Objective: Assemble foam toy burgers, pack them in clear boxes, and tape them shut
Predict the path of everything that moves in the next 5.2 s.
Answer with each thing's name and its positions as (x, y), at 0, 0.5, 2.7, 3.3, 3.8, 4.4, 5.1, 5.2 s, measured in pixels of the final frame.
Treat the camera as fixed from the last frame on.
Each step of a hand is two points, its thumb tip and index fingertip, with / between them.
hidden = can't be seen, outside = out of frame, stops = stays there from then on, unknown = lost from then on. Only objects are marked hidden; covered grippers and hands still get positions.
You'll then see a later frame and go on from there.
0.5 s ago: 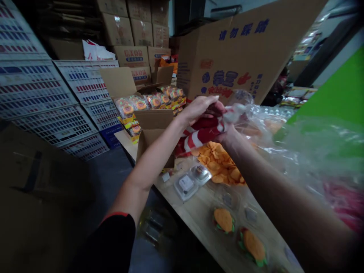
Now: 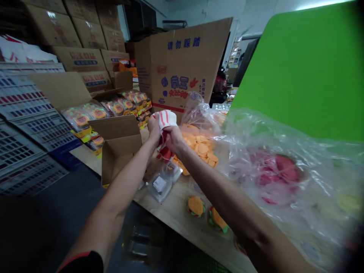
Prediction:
red and white striped towel: (166, 133) (150, 148) stops
toy burger in clear box: (196, 206) (196, 206) (196, 206) (196, 206) (196, 206) (188, 209) (189, 209) (201, 215)
left hand: (156, 112)/(162, 119) (176, 113)/(176, 111) (199, 142)/(201, 138) (201, 221)/(191, 198) (200, 223)/(190, 198) (193, 220)/(177, 196) (194, 205)/(181, 195) (204, 215)/(193, 198)
right hand: (159, 127)/(152, 121) (209, 145)/(204, 144) unknown

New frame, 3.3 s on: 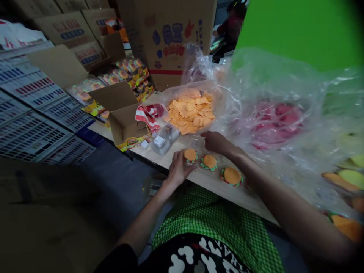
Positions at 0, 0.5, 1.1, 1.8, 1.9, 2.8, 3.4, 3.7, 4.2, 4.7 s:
toy burger in clear box: (191, 155) (191, 155) (184, 158) (181, 153) (187, 155) (240, 175) (231, 162) (238, 165) (242, 173) (239, 175)
left hand: (194, 165)/(186, 150) (194, 167)/(186, 150) (188, 165)/(175, 150) (184, 150)/(177, 147) (190, 154)/(185, 147) (257, 185)/(243, 168) (240, 157)/(224, 151) (249, 173)/(232, 159) (242, 163)/(239, 162) (238, 165)/(237, 166)
right hand: (208, 142)/(202, 139) (199, 140)/(199, 137) (195, 145)/(186, 136) (199, 163)/(189, 153) (205, 154)/(201, 152) (254, 170)/(258, 182) (248, 167)/(245, 181) (251, 158)/(240, 161) (254, 157)/(249, 167) (247, 160)/(246, 169)

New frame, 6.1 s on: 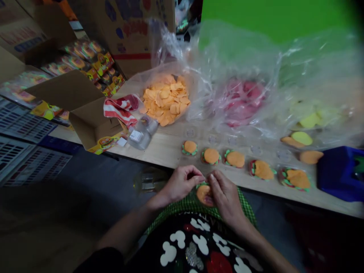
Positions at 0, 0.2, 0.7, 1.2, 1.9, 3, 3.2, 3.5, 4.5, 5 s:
toy burger in clear box: (205, 193) (206, 212) (204, 205) (210, 187) (211, 164) (247, 141) (250, 143) (255, 146) (259, 164) (245, 174)
left hand: (206, 177)/(203, 179) (206, 199)/(203, 200) (214, 213)/(203, 199) (214, 187)/(210, 177) (209, 156)/(204, 152) (249, 132)/(249, 134) unknown
right hand: (211, 174)/(212, 185) (206, 196)/(210, 205) (204, 192)/(212, 201) (220, 178)/(223, 186) (224, 164)/(224, 174) outside (347, 175)/(336, 172) (276, 154)/(269, 163) (265, 148)/(258, 159) (252, 150)/(242, 161)

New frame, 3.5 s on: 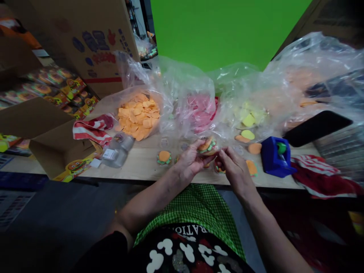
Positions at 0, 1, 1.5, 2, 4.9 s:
toy burger in clear box: (208, 147) (211, 161) (202, 172) (198, 172) (206, 157)
left hand: (206, 142)/(208, 139) (226, 176)/(217, 155) (200, 159)/(202, 162) (192, 157)/(193, 163) (198, 160)/(193, 156)
right hand: (218, 151)/(217, 159) (211, 148)/(211, 158) (204, 151)/(201, 162) (200, 151)/(198, 162) (210, 137)/(205, 148)

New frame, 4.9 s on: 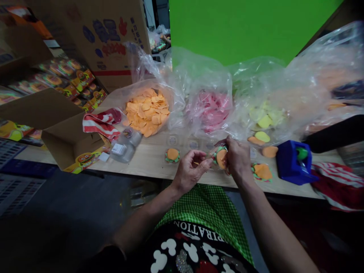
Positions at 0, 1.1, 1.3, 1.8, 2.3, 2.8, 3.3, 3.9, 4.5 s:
toy burger in clear box: (221, 158) (206, 166) (197, 208) (189, 214) (188, 216) (185, 213) (192, 217) (187, 209) (191, 204)
left hand: (213, 161)/(207, 156) (201, 160)/(197, 162) (196, 190)/(191, 193) (187, 200)/(188, 201) (189, 202)/(188, 204) (184, 197)/(183, 197) (186, 202)/(182, 206) (188, 209)/(184, 201) (185, 205)/(186, 193)
right hand: (226, 137)/(219, 148) (212, 153)/(213, 158) (203, 186)/(207, 194) (192, 200)/(198, 208) (190, 203)/(196, 211) (192, 204)/(199, 212) (198, 206)/(206, 216) (197, 203)/(201, 211) (197, 195)/(204, 204)

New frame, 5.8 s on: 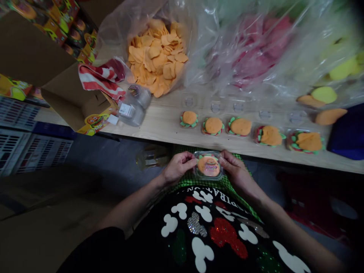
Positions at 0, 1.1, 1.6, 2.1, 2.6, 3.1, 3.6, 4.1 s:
toy burger in clear box: (208, 165) (207, 132) (204, 135) (202, 130) (205, 129) (207, 146) (203, 139) (197, 120)
left hand: (202, 160)/(195, 162) (198, 129)/(193, 131) (204, 127)/(199, 123) (206, 124)/(195, 117) (216, 138)/(197, 122) (217, 157)/(211, 126) (212, 142)/(203, 117) (184, 108)/(196, 110)
right hand: (218, 156)/(224, 165) (219, 120)/(221, 133) (217, 123)/(221, 134) (214, 129)/(218, 139) (219, 126)/(212, 121) (215, 144)/(203, 144) (221, 119)/(215, 123) (204, 127)/(200, 106)

